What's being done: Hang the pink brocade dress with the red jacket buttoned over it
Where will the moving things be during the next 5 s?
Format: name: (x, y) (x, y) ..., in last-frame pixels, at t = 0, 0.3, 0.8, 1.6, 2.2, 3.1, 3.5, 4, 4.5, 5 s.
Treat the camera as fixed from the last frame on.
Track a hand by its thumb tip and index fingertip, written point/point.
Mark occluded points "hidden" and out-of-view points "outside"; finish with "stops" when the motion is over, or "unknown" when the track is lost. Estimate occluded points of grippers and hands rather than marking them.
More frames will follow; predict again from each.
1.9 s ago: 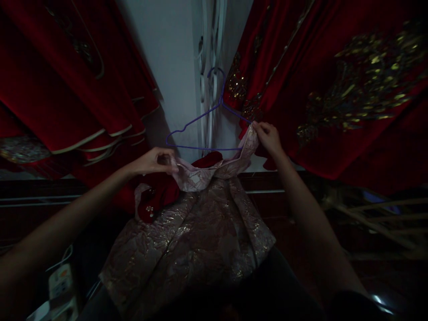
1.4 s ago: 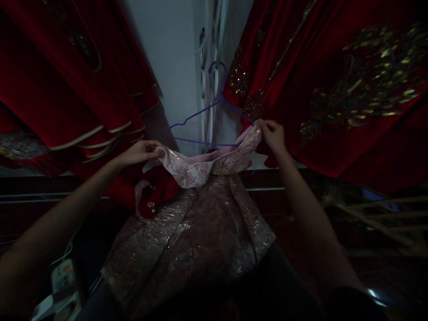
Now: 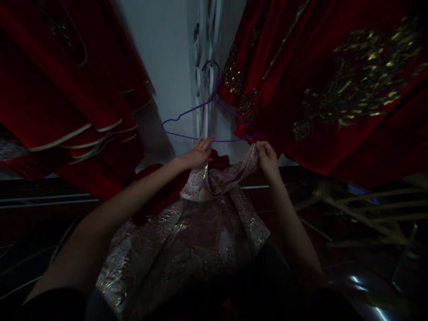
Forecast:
pink brocade dress: (194, 238) (194, 237) (193, 236) (193, 237) (193, 226) (196, 228) (196, 228) (197, 226) (198, 228) (196, 234)
red jacket with pearl clasps: (164, 194) (164, 194) (164, 194) (164, 194) (164, 194) (164, 194) (161, 190) (156, 177) (145, 182) (158, 172)
left hand: (212, 160)/(208, 156) (211, 162)/(210, 158) (203, 164)/(200, 162) (207, 162)/(203, 159) (154, 146)/(150, 144) (180, 129)/(183, 123) (174, 177)/(157, 177) (153, 169)/(161, 167) (133, 174)/(132, 173) unknown
right hand: (259, 143)/(258, 150) (268, 147)/(265, 153) (270, 141)/(266, 148) (243, 122)/(241, 130) (249, 120)/(250, 126) stops

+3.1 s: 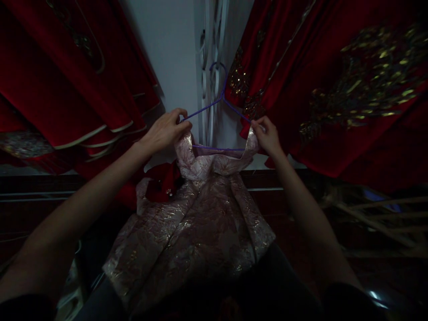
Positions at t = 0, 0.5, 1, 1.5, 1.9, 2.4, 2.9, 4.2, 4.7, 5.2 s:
pink brocade dress: (199, 223) (198, 224) (199, 222) (200, 223) (198, 229) (199, 234) (198, 231) stops
red jacket with pearl clasps: (162, 181) (166, 188) (162, 176) (152, 180) (163, 170) (186, 151) (188, 150) (198, 140) (209, 142) (210, 146)
left hand: (186, 130)/(188, 124) (179, 176)/(163, 176) (160, 168)/(167, 166) (141, 172)/(140, 171) unknown
right hand: (252, 122)/(253, 128) (251, 122)/(252, 128) (252, 122)/(253, 128) (252, 121)/(253, 127) (252, 122)/(252, 128) (250, 120)/(255, 130) (213, 146)/(219, 147) (246, 153)/(251, 147) (213, 151)/(216, 147) (216, 148)/(221, 139)

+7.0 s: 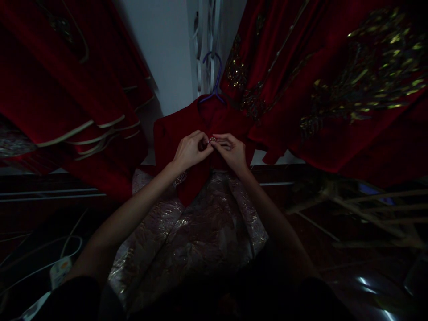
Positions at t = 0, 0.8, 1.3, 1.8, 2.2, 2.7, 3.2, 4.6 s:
left hand: (211, 145)/(208, 145) (214, 151)/(214, 150) (213, 172)/(218, 170) (225, 180)/(221, 158) (227, 164)/(225, 159) (188, 156)/(186, 156) (201, 167)/(200, 166) (211, 173)/(212, 168)
right hand: (213, 143)/(213, 137) (214, 148)/(218, 139) (228, 173)/(228, 158) (258, 155)/(251, 155) (245, 162)/(236, 156) (231, 172)/(227, 159) (231, 172)/(230, 168) (214, 168)/(218, 166)

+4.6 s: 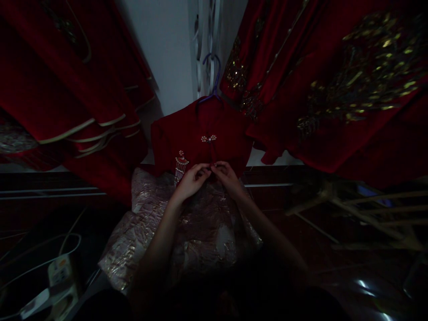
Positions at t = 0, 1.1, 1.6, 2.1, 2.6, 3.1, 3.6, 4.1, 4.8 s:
left hand: (210, 173)/(211, 167) (184, 159)/(182, 155) (186, 160)/(183, 153) (189, 156)/(187, 151) (190, 159)/(185, 154) (187, 158)/(186, 153) (185, 158)/(184, 155) (185, 163)/(182, 157) (194, 178)/(192, 176)
right hand: (213, 167)/(217, 166) (197, 162)/(196, 157) (193, 158)/(189, 155) (192, 156)/(190, 152) (193, 157)/(190, 154) (191, 157)/(188, 154) (190, 156)/(189, 154) (197, 165)/(195, 156) (210, 180)/(209, 176)

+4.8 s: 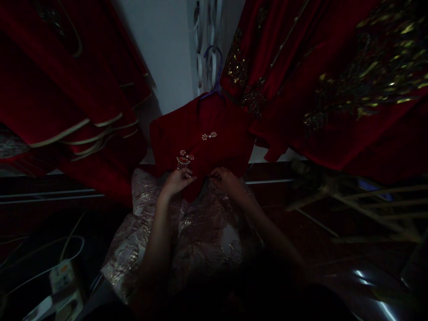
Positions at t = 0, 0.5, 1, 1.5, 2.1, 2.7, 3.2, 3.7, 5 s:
left hand: (196, 179)/(193, 176) (197, 181)/(195, 176) (201, 180)/(200, 176) (201, 178)/(199, 176) (202, 178)/(201, 180) (203, 177)/(203, 179) (204, 178)/(201, 176) stops

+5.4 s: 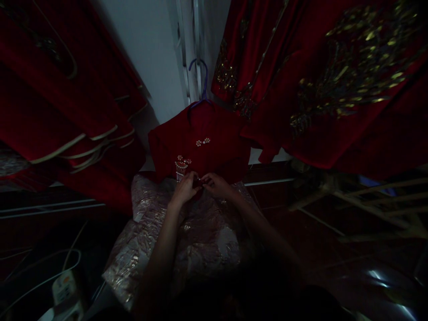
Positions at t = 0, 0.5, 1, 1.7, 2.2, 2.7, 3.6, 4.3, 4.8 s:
left hand: (200, 187)/(200, 178) (198, 189)/(197, 184) (196, 187)/(198, 186) (196, 188)/(196, 186) (180, 156)/(186, 155) (188, 161)/(189, 158) (207, 146)/(206, 143) (209, 149)/(206, 145) (210, 147)/(208, 146)
right hand: (204, 185)/(202, 180) (202, 184)/(200, 179) (202, 186)/(200, 181) (200, 186)/(199, 184) (208, 181)/(205, 180) (209, 189)/(206, 188) (229, 188)/(225, 189) (227, 190)/(223, 190) (225, 189)/(222, 189)

